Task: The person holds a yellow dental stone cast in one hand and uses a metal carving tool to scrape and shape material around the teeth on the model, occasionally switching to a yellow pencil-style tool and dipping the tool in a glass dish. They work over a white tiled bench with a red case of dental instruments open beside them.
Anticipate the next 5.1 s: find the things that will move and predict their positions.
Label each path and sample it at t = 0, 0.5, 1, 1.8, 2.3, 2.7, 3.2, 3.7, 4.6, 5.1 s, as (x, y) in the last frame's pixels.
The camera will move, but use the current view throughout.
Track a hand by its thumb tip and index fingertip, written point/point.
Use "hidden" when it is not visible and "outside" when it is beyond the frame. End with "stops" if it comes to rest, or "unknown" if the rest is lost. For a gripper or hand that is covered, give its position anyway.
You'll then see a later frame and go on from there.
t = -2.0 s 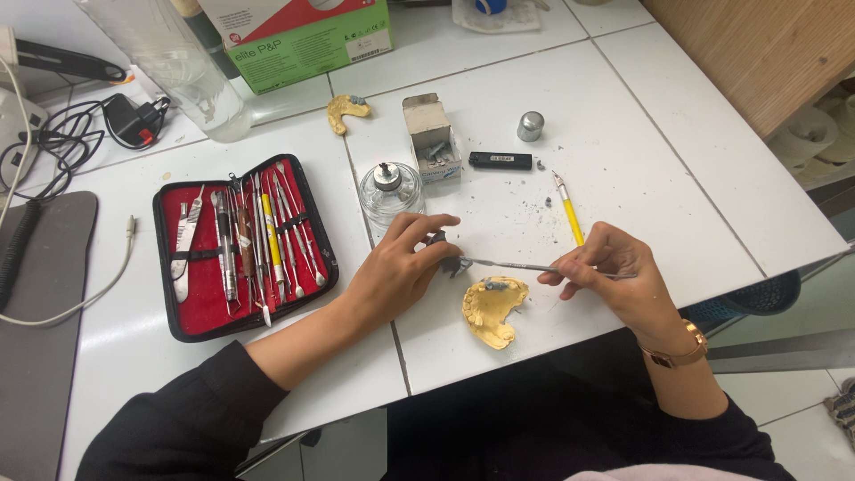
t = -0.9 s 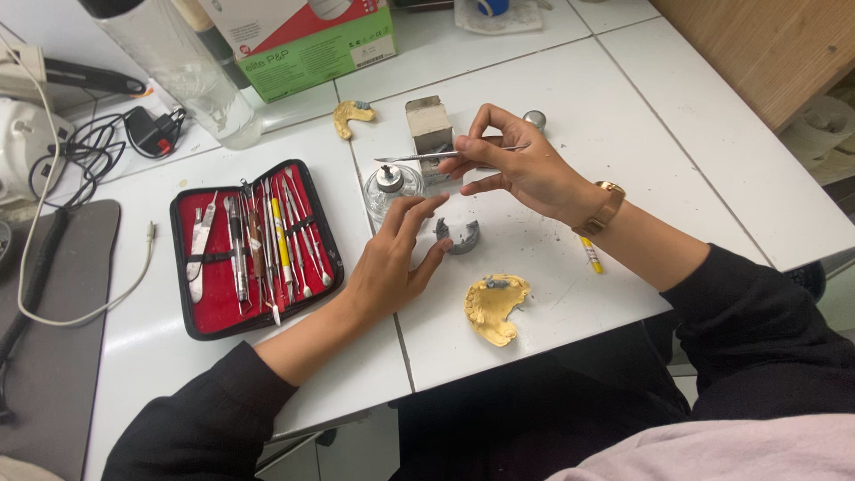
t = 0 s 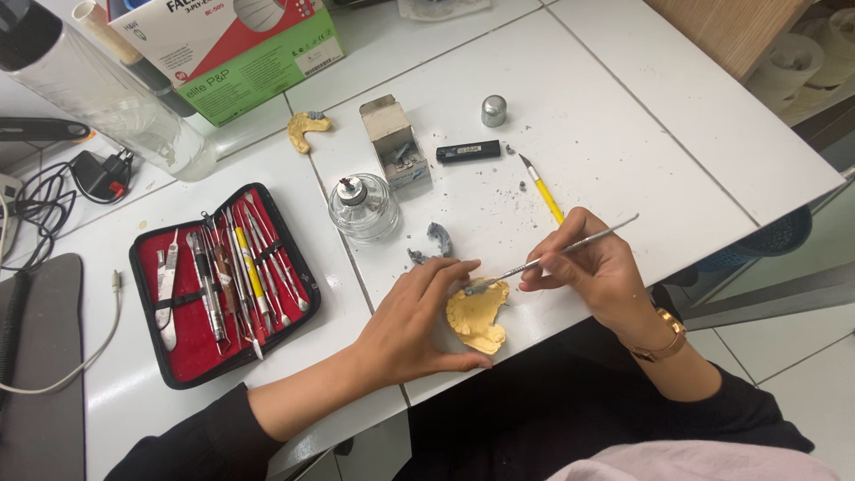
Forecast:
large yellow dental cast: (477, 314) (473, 332) (471, 331) (470, 332) (470, 332) (470, 332) (470, 331) (473, 328) (470, 317) (483, 313)
metal carving tool: (556, 253) (556, 284) (552, 324) (548, 337) (548, 336) (548, 337) (569, 302) (429, 131) (401, 143) (572, 249)
left hand: (485, 371)/(471, 269) (483, 388)/(464, 295) (484, 387)/(458, 303) (481, 388)/(453, 308) (480, 389)/(452, 309) (481, 389)/(453, 309) (480, 388)/(455, 307) (480, 388)/(463, 295) (457, 364)/(484, 292) (472, 344)/(496, 296)
right hand: (551, 251)/(553, 247) (531, 286)/(556, 278) (517, 317)/(543, 311) (505, 333)/(542, 344) (504, 333)/(532, 333) (505, 332)/(531, 329) (538, 297)/(557, 292) (414, 130)/(426, 128) (388, 148)/(378, 147) (544, 266)/(548, 256)

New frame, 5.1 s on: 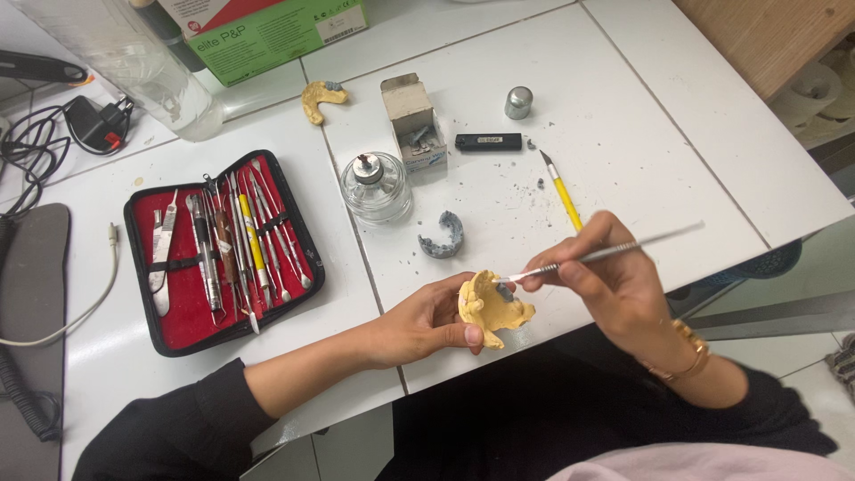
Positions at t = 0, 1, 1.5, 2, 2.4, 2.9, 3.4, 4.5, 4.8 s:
large yellow dental cast: (492, 307) (483, 304) (483, 303) (483, 303) (483, 303) (483, 303) (482, 301) (478, 300) (476, 298)
metal carving tool: (597, 253) (605, 293) stops
left hand: (485, 338)/(507, 292) (469, 288)/(499, 289) (467, 290)/(499, 295) (467, 291)/(493, 281) (464, 288)/(500, 287) (461, 283)/(501, 285) (460, 278)/(505, 285) (444, 267)/(502, 307) (443, 262)/(500, 303)
right hand: (566, 267)/(571, 257) (558, 291)/(580, 281) (553, 295)/(575, 282) (555, 294)/(577, 284) (560, 293)/(580, 282) (562, 292)/(582, 282) (561, 292)/(583, 281) (562, 295)/(581, 287) (560, 294)/(580, 288)

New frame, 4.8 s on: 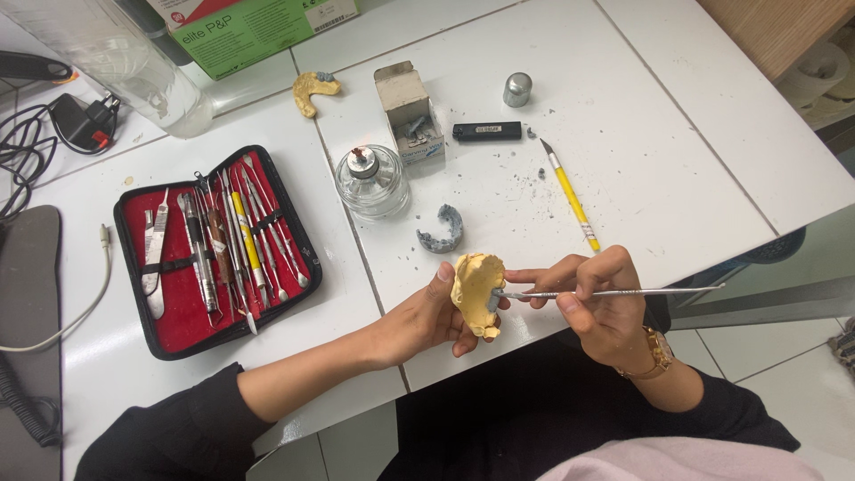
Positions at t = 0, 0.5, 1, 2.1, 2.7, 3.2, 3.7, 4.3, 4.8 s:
metal carving tool: (611, 293) (613, 290) (613, 292) (624, 284) (618, 290) (635, 276) (628, 271) (589, 310) (574, 341)
left hand: (442, 258)/(501, 297) (443, 254)/(503, 305) (437, 254)/(502, 310) (470, 293)/(499, 273) (472, 297)/(503, 283) (454, 279)/(513, 274) (454, 277)/(526, 276) (441, 244)/(510, 307) (439, 242)/(498, 316)
right hand: (564, 288)/(584, 282) (566, 285)/(585, 279) (569, 289)/(586, 281) (587, 277)/(607, 268) (568, 286)/(590, 274) (594, 274)/(615, 265) (589, 268)/(610, 256) (553, 296)/(574, 289) (538, 328)/(560, 323)

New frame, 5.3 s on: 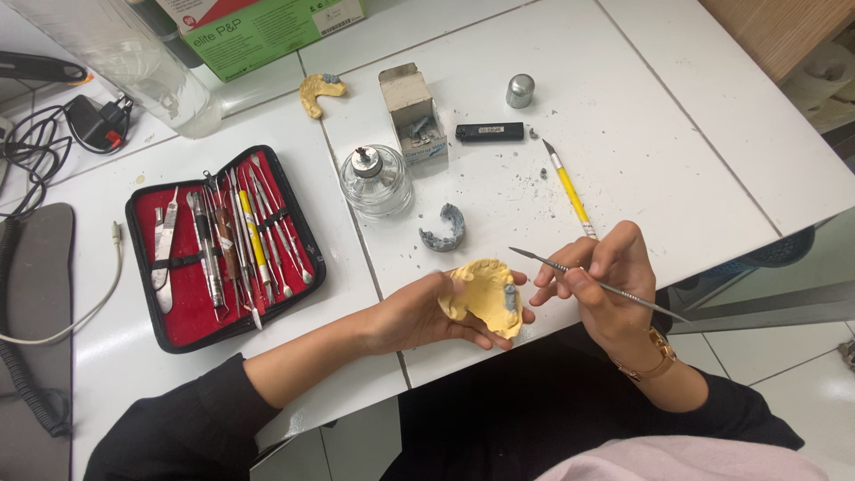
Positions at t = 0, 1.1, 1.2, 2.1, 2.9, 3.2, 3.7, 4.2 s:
large yellow dental cast: (484, 297) (465, 298) (464, 299) (468, 292) (472, 294) (473, 293) (475, 294) (480, 292)
metal carving tool: (598, 283) (575, 257) (573, 257) (555, 213) (434, 145) (429, 149) (427, 156) (607, 259)
left hand: (460, 284)/(518, 279) (481, 298)/(512, 286) (480, 298)/(512, 285) (480, 295)/(512, 281) (485, 297)/(512, 284) (486, 297)/(515, 283) (484, 302)/(516, 283) (461, 268)/(519, 272)
right hand: (575, 271)/(596, 265) (562, 255)/(573, 245) (561, 256)/(570, 244) (569, 218)/(573, 209) (439, 138)/(441, 132) (434, 144)/(434, 139) (424, 157)/(418, 144) (589, 261)/(582, 256)

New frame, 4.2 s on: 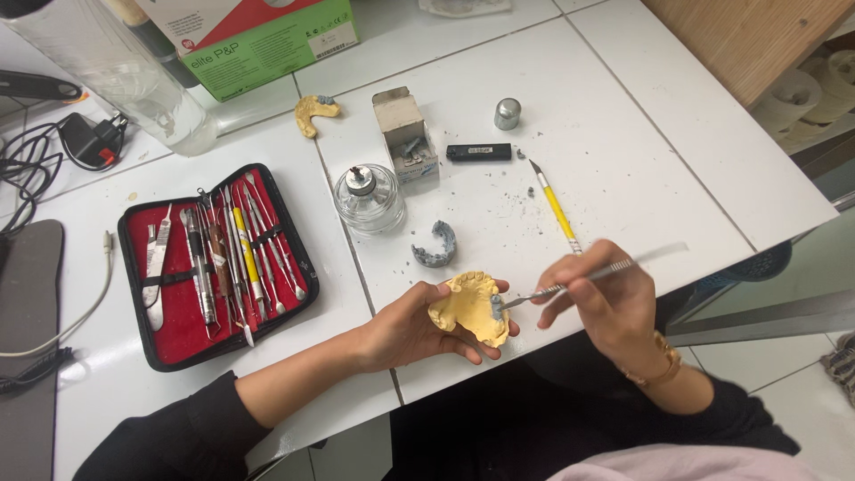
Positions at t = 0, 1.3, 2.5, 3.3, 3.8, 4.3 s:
large yellow dental cast: (470, 307) (490, 326) stops
metal carving tool: (592, 275) (616, 346) stops
left hand: (452, 284)/(508, 288) (474, 327)/(500, 303) (476, 328)/(499, 305) (475, 325)/(497, 306) (473, 321)/(498, 305) (468, 309)/(497, 304)
right hand: (575, 277)/(568, 272) (557, 322)/(589, 322) (553, 324)/(584, 325) (546, 325)/(573, 326) (545, 326)/(571, 337) (547, 325)/(569, 332)

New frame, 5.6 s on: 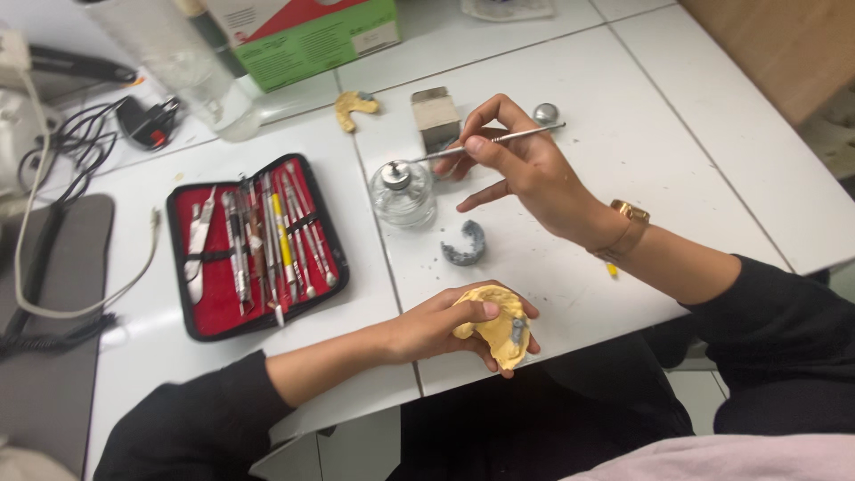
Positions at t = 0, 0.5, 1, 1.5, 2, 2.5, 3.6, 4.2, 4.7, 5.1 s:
metal carving tool: (480, 143) (450, 138) (450, 142) (455, 146) (454, 144) (455, 144) (571, 257) (550, 274) (550, 290) (545, 293)
gray horseshoe-shaped wax piece: (465, 246) (465, 246) (465, 246) (465, 246) (465, 246) (465, 246) (465, 246) (465, 246) (479, 234) (496, 226)
right hand: (475, 143)/(472, 139) (451, 136)/(458, 135) (454, 139)/(470, 140) (455, 133)/(473, 142) (458, 124)/(476, 139) (457, 128)/(477, 138) (564, 261)/(579, 255) (551, 287)/(548, 276) (545, 303)/(546, 292) (545, 322)/(538, 304)

